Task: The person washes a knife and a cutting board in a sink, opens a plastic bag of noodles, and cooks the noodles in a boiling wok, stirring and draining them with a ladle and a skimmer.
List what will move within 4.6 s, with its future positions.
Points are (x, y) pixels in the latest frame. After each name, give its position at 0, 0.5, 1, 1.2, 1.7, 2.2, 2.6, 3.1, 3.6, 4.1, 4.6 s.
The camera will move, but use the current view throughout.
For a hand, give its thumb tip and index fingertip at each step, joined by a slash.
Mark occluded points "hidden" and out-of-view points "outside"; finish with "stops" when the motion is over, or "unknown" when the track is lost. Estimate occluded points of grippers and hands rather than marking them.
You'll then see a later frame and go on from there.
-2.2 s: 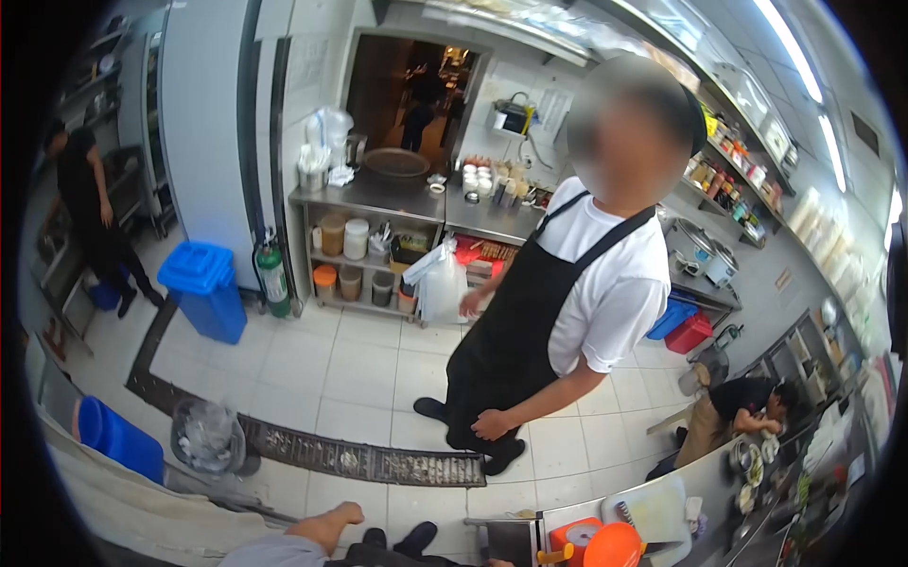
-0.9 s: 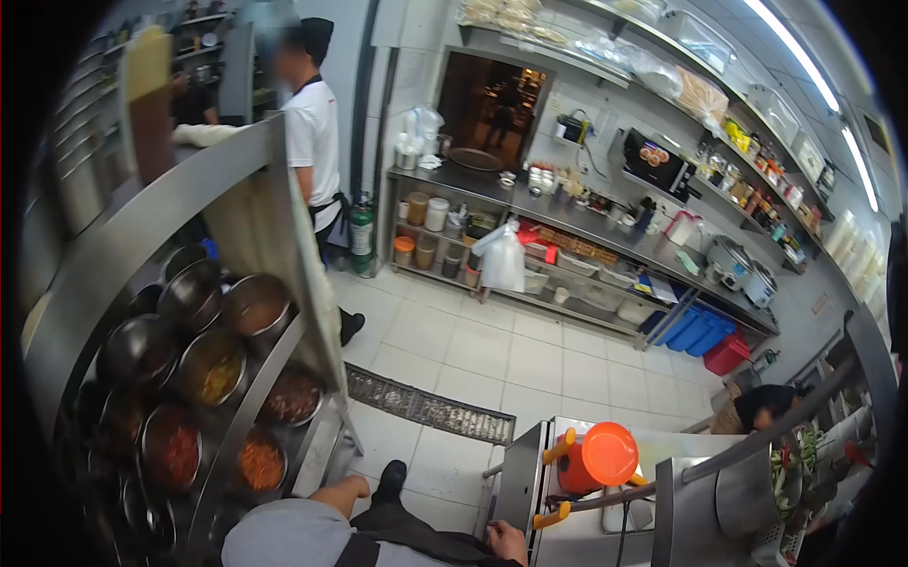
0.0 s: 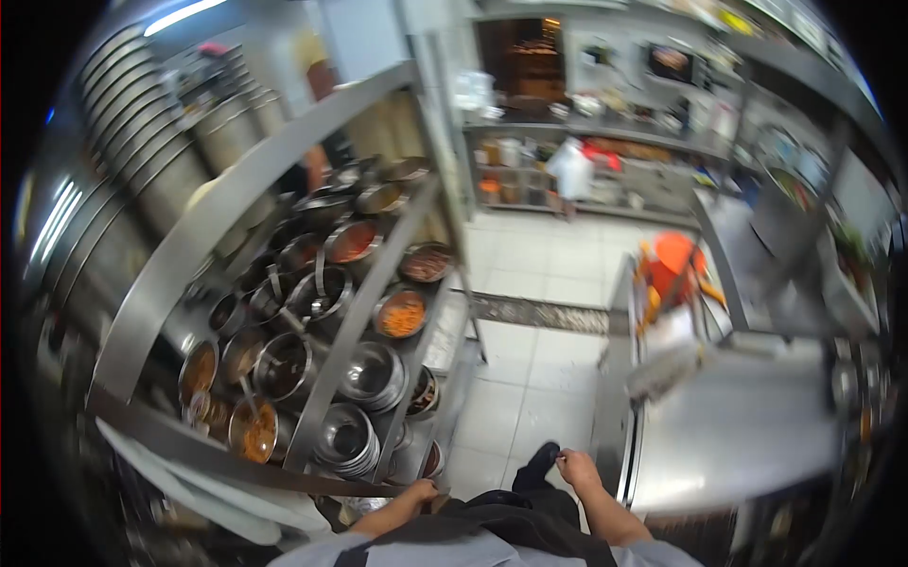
left hand: (433, 491)/(436, 488) (437, 548)/(434, 549) (585, 537)/(583, 538) outside (659, 548)/(653, 544) (714, 511)/(709, 505) (749, 540)/(746, 537) unknown
right hand: (558, 458)/(561, 455) outside outside outside outside outside outside outside unknown

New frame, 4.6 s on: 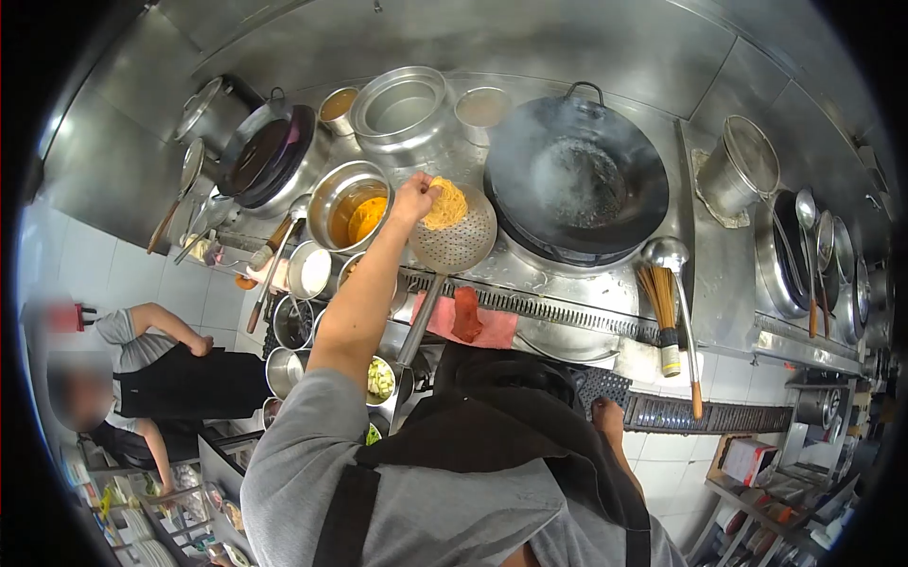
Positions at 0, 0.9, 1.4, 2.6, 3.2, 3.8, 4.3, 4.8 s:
yellow noodles: (444, 204) (451, 211) (460, 228) (448, 236) stops
left hand: (438, 186)/(431, 181) (433, 162)/(427, 155) (457, 223)/(457, 217) (421, 235)/(415, 227) (435, 341)/(414, 315) (544, 394)/(541, 383) (548, 368)/(540, 362) (422, 370)/(436, 376)
right hand: (596, 400)/(597, 401) (605, 413)/(605, 413) (616, 409)/(618, 409) (607, 396)/(607, 398) (611, 389)/(610, 390) (602, 409)/(602, 410) (657, 490)/(656, 488) (650, 475)/(648, 474)

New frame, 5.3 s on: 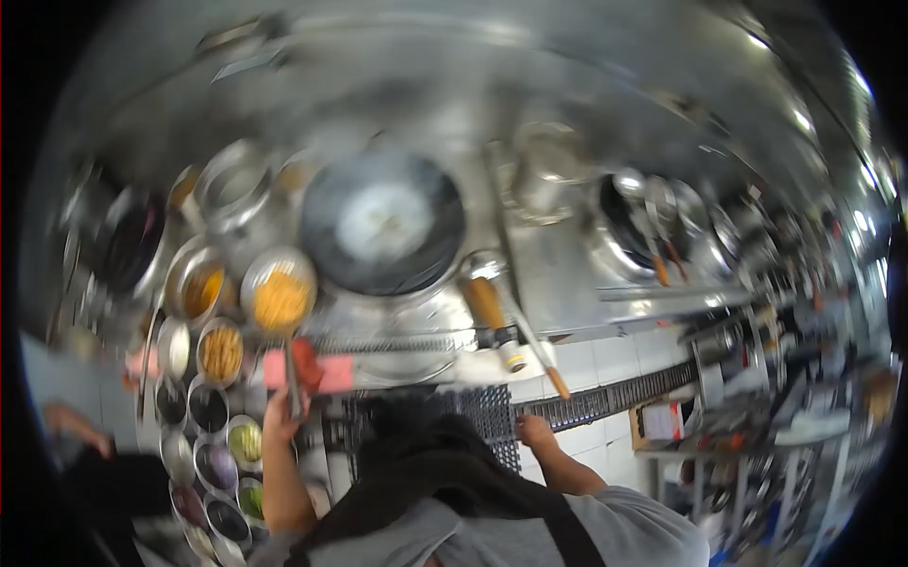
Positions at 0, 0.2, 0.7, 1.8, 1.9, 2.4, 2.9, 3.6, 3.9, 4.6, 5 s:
yellow noodles: (281, 298) (277, 296) (272, 292) (501, 207) (501, 207) (436, 208) (372, 196) (359, 198) (366, 199) (393, 207) (431, 201)
perforated steel skimmer: (279, 298) (280, 300) (273, 303) (358, 188) (391, 196) (265, 253) (280, 298) stops
long steel ladle with wooden handle: (519, 320) (519, 320) (519, 320) (512, 278) (488, 263) (445, 259) (446, 260) (441, 262) (441, 242) (432, 269) (443, 248)
dark red cloth: (306, 364) (306, 364) (306, 364) (306, 364) (306, 364) (306, 364) (306, 364) (304, 352) (306, 354) (343, 391) (355, 450)
left hand: (287, 382)/(297, 383) (285, 375)/(291, 376) (305, 382)/(302, 378) (348, 316)/(328, 287) (370, 323)/(352, 294) (319, 360)/(297, 346) (286, 377)/(287, 378) (315, 358)/(294, 353) (319, 363)/(295, 353) (347, 382)/(346, 380) (365, 448)/(361, 449)
right hand: (516, 422)/(517, 421) (515, 414)/(518, 413) (563, 372)/(566, 369) (553, 360)/(557, 357) (538, 337)/(542, 332) (491, 309)/(488, 287) (484, 295)/(479, 284) (482, 323)/(484, 301) (461, 297)/(466, 274) (467, 310)/(464, 295) (486, 296)/(483, 278)

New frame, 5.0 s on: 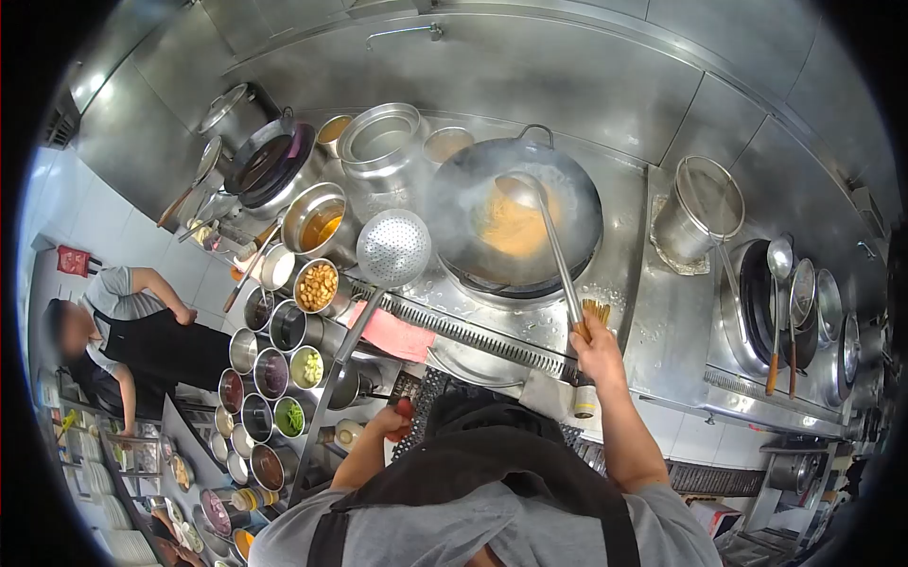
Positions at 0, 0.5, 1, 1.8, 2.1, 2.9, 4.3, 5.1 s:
yellow noodles: (515, 223) (523, 220) (503, 239) (526, 242) (527, 218) (526, 222) (506, 243) (515, 222)
long steel ladle with wooden handle: (560, 265) (580, 273) (561, 291) (584, 288) (577, 316) (571, 317) (570, 278) (583, 217)
dark red cloth: (400, 417) (403, 421) (407, 428) (411, 414) (398, 425) (410, 427) (405, 426) (406, 439)
left hand: (410, 419)/(406, 418) (410, 423)/(402, 420) (413, 433)/(406, 426) (421, 416)/(411, 407) (408, 427)/(396, 424) (416, 433)/(409, 423) (416, 428)/(406, 426) (416, 441)/(407, 438)
right hand: (575, 334)/(583, 313) (594, 338)/(602, 314) (578, 343)/(581, 324) (599, 359)/(609, 330) (602, 391)/(610, 364) (583, 403)/(595, 374) (589, 347)/(592, 324) (596, 285)/(604, 258)

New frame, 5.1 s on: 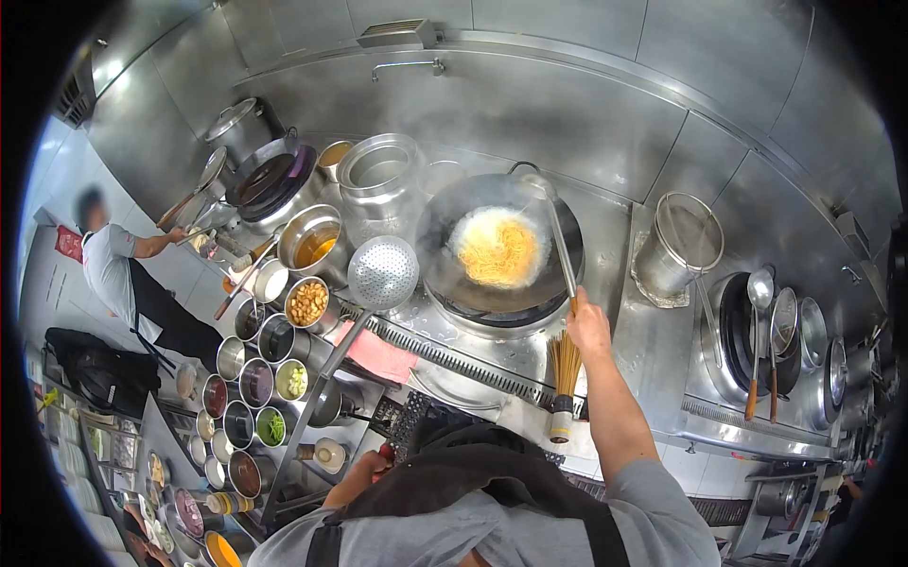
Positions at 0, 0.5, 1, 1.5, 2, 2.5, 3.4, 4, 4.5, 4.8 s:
long steel ladle with wooden handle: (562, 249) (559, 248) (543, 295) (553, 324) (555, 365) (556, 365) (541, 308) (533, 304) (613, 351) (598, 336)
dark red cloth: (384, 458) (390, 450) (387, 418) (397, 360) (449, 312) stops
left hand: (394, 460)/(385, 458) (397, 450)/(387, 446) (397, 421)/(395, 416) (407, 351)/(410, 348) (456, 284)/(461, 295) (463, 302)/(460, 300) stops
right hand: (572, 313)/(581, 288) (567, 311)/(575, 286) (556, 349)/(562, 327) (572, 408)/(579, 382) (576, 442)/(583, 415) (577, 445)/(585, 415) (546, 372)/(549, 360) (545, 362)/(545, 352) (598, 439)/(606, 418) (610, 432)/(622, 404)

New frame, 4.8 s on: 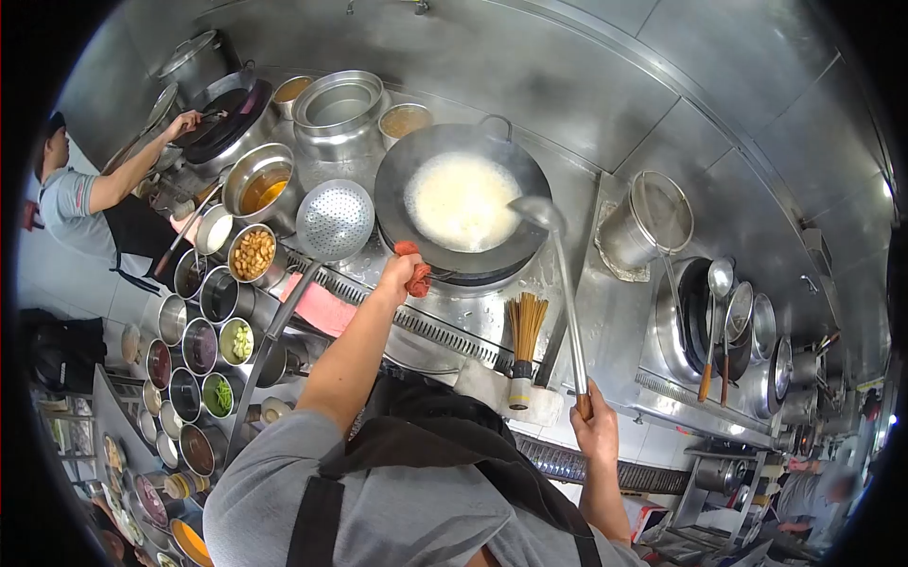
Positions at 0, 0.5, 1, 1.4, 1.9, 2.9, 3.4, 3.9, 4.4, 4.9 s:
yellow noodles: (463, 203) (454, 204) (462, 212) (465, 214) (467, 216) (465, 207) (443, 208) (401, 237) (346, 223) (322, 224)
long steel ladle with wooden handle: (570, 308) (513, 250) (488, 254) (502, 246) (508, 255) (512, 328) (493, 345) (522, 350) (516, 349) (513, 315)
dark red cloth: (414, 269) (413, 269) (413, 269) (413, 270) (412, 269) (413, 267) (375, 285) (352, 313) (331, 324) (321, 324)
black wok: (463, 200) (455, 199) (459, 198) (465, 199) (472, 202) (462, 201) (436, 214) (407, 224) (381, 233) (361, 225)
left hand: (421, 255)/(422, 256) (419, 255)/(420, 254) (420, 256)/(422, 256) (421, 255)/(423, 256) (421, 256)/(422, 257) (422, 255)/(421, 255) (387, 270)/(387, 269) (359, 304)/(364, 301) (335, 316)/(341, 313) (323, 316)/(329, 310)
right hand: (579, 407)/(591, 378) (541, 321)/(545, 295) (506, 316)/(508, 302) (513, 313)/(518, 288) (527, 320)/(532, 299) (532, 419)/(540, 399) (506, 447)/(513, 437) (503, 468)/(508, 466) (516, 467)/(528, 460) (527, 446)/(539, 434)

